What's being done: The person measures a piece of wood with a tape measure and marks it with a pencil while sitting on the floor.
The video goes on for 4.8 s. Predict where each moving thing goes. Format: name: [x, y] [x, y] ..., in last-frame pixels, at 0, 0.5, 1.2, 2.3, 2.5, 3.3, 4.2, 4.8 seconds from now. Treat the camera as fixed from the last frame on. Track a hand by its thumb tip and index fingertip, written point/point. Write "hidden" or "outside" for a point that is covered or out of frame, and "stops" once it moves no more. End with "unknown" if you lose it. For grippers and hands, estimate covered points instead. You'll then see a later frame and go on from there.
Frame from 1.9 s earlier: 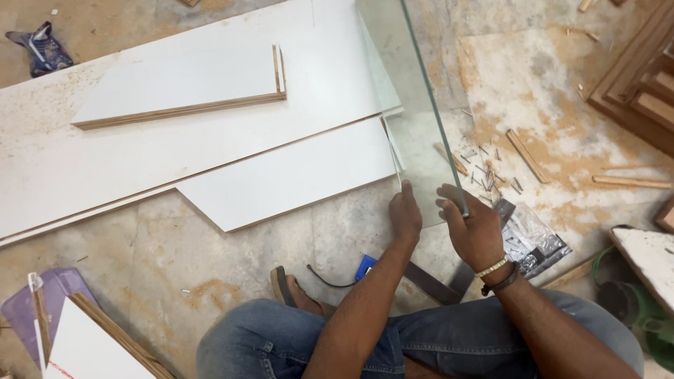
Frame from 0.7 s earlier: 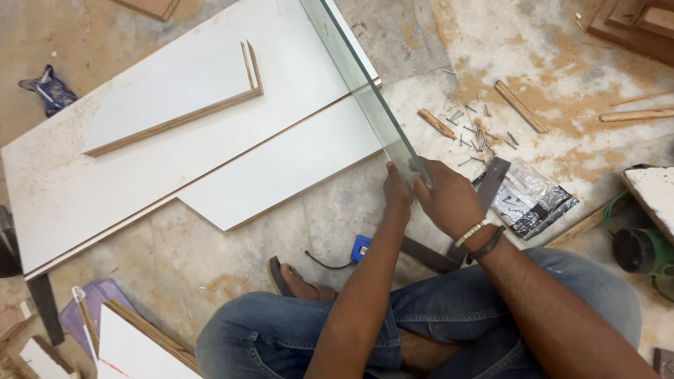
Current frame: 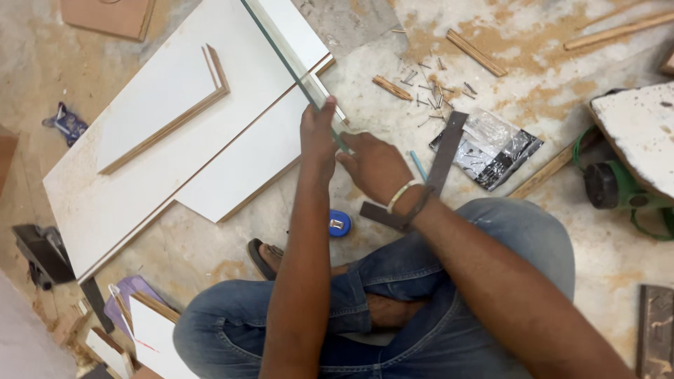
rectangular glass pane: [290, 58] [306, 70] [305, 84] [301, 83] [297, 70] [283, 53] [318, 31] [341, 25]
left hand: [323, 106]/[322, 103] [345, 114]/[340, 109] [346, 155]/[371, 165] [349, 156]/[365, 156] [353, 156]/[367, 154] [350, 162]/[364, 159] [362, 113]/[355, 101] [383, 117]/[376, 109]
right hand: [339, 158]/[340, 141] [355, 169]/[358, 154] [360, 185]/[367, 170] [345, 179]/[347, 160] [348, 175]/[349, 157] [357, 157]/[369, 155] [400, 97]/[387, 96] [430, 97]/[419, 101]

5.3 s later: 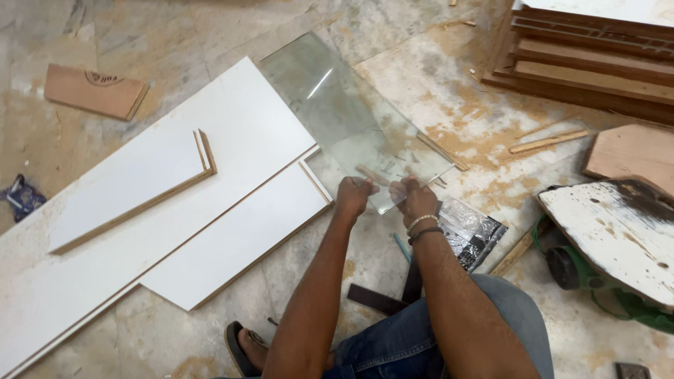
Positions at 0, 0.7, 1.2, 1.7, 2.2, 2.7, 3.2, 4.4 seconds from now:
rectangular glass pane: [345, 116] [387, 113] [400, 103] [386, 109] stops
grooved white board with angled end: [240, 237] [235, 239] [248, 231] [230, 240] [242, 248] [242, 260] [224, 278] [214, 275]
left hand: [368, 181]/[365, 186] [197, 271]/[187, 278] [188, 265]/[154, 287] [284, 287]/[250, 235] [265, 283]/[247, 243] [264, 282]/[243, 222] [258, 282]/[231, 243] [242, 267]/[229, 255]
right hand: [409, 179]/[402, 182] [447, 158]/[457, 168] [470, 158]/[469, 169] [320, 218]/[337, 201] [320, 245]/[339, 227] [312, 254]/[327, 229] [312, 247]/[326, 209] [299, 238]/[289, 213]

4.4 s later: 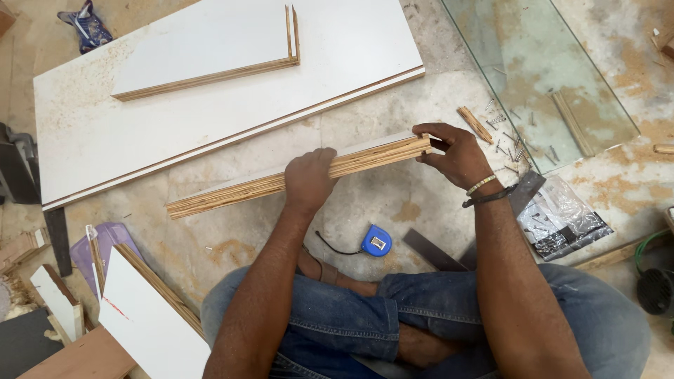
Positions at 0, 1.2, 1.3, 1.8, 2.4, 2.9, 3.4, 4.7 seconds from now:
grooved white board with angled end: [305, 172] [268, 193] [257, 188] [176, 107] [185, 102] [193, 88] [179, 70] [182, 84]
grooved white board with angled end: [211, 51] [211, 51] [211, 51] [211, 51] [211, 51] [205, 42] [183, 36] [184, 29]
angled white board with red mark and nails: [153, 321] [153, 321] [153, 321] [153, 321] [153, 321] [153, 321] [153, 321] [185, 350]
left hand: [341, 171]/[333, 156] [244, 105]/[236, 107] [217, 101]/[219, 102] [193, 115]/[206, 126] [251, 118]/[245, 133] [244, 108]/[240, 124] [237, 100]/[233, 110] [162, 351]/[151, 359]
right hand: [416, 159]/[414, 130] [371, 174]/[378, 179] [362, 160]/[373, 174] [304, 74]/[316, 89] [351, 183]/[355, 159] [359, 196]/[365, 165] [358, 198]/[364, 165] [364, 207]/[371, 191]

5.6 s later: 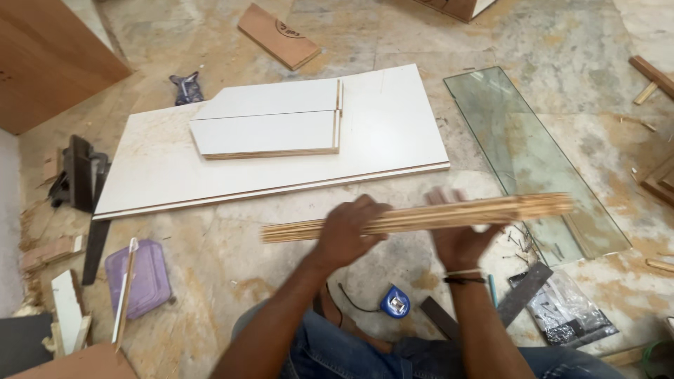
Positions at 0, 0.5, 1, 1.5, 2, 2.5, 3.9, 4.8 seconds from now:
grooved white board with angled end: [268, 134] [268, 134] [268, 134] [268, 134] [270, 117] stops
angled white board with red mark and nails: [416, 218] [482, 174] [306, 205] [338, 229] [334, 209] [334, 210] [335, 206] [341, 194]
left hand: [385, 236]/[387, 207] [397, 204]/[379, 172] [271, 203]/[268, 197] [403, 232]/[384, 219] [338, 139]/[330, 132] [334, 142]/[332, 140] [329, 144]/[326, 128] [353, 129]/[340, 110]
right hand: [505, 221]/[454, 192] [503, 204]/[491, 187] [345, 232]/[360, 201] [371, 234]/[376, 221] [359, 217]/[360, 199] [357, 219]/[360, 202] [360, 218]/[361, 199] [362, 214]/[360, 194]

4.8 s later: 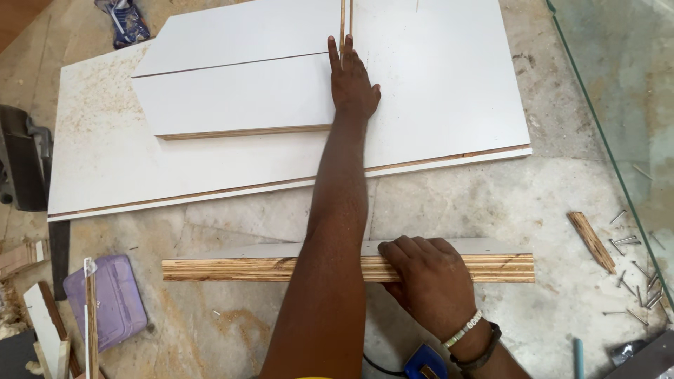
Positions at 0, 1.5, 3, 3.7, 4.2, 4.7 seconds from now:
angled white board with red mark and nails: [350, 265] [372, 244] [371, 238] [383, 239] stops
blue tape measure: [425, 365] [425, 365] [425, 365] [425, 365] [425, 365] [459, 369]
teal pencil: [578, 358] hidden hidden [530, 338] [505, 327] [481, 317]
left hand: [377, 87]/[356, 55] [372, 303]/[385, 262] [361, 279]/[378, 248] outside/[424, 353] [421, 360]/[409, 309] outside/[449, 346]
right hand: [387, 284]/[384, 251] [523, 276]/[514, 273] [562, 336]/[578, 336] [540, 350]/[572, 348] [521, 350]/[529, 340] [486, 331]/[489, 318]

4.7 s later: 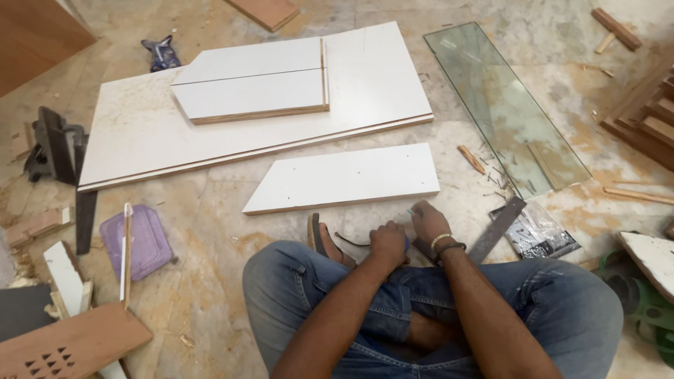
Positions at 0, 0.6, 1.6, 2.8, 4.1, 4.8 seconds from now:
blue tape measure: [403, 243] [408, 206] [365, 174] [373, 176] [373, 175] [372, 181]
teal pencil: [413, 213] hidden [491, 178] [436, 162] [432, 173] [430, 175]
left hand: [409, 260]/[395, 230] [416, 214]/[410, 196] [373, 167]/[371, 168] [380, 177]/[378, 174] [379, 181]/[377, 175] [379, 185]/[378, 180]
right hand: [415, 212]/[416, 207] [418, 195]/[415, 203] [512, 144]/[504, 153] [428, 167]/[429, 159] [430, 175]/[429, 173] [427, 176]/[428, 176]

